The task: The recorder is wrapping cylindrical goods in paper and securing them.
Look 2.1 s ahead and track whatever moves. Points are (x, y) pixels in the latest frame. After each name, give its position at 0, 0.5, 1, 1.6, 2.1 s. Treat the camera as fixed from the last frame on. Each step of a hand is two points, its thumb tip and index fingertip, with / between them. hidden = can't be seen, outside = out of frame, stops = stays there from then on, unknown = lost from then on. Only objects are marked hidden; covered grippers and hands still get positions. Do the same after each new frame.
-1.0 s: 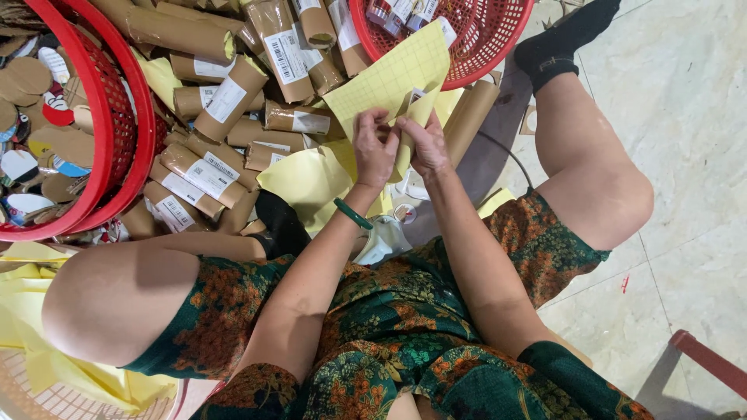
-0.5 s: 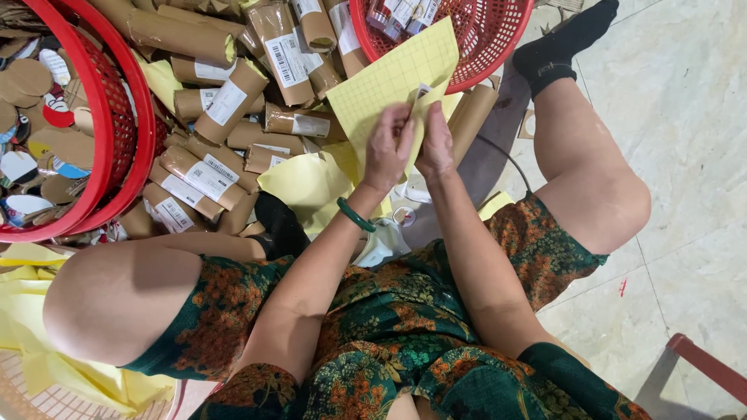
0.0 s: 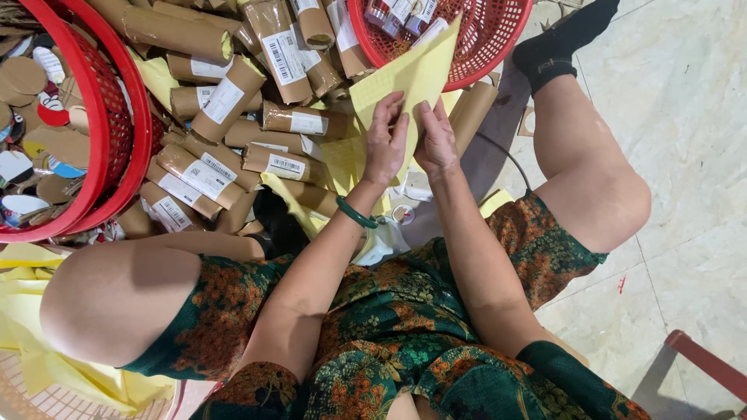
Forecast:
yellow grid-lined wrapping paper: (409, 84) (434, 95) (445, 90) (393, 153) (402, 112)
left hand: (408, 116)/(402, 95) (410, 104)/(375, 66) (420, 133)/(422, 125) (383, 107)/(375, 93) (385, 104)/(389, 89)
right hand: (424, 104)/(423, 82) (446, 103)/(440, 80) (453, 99)/(450, 79) (406, 168)/(388, 149) (395, 128)/(398, 103)

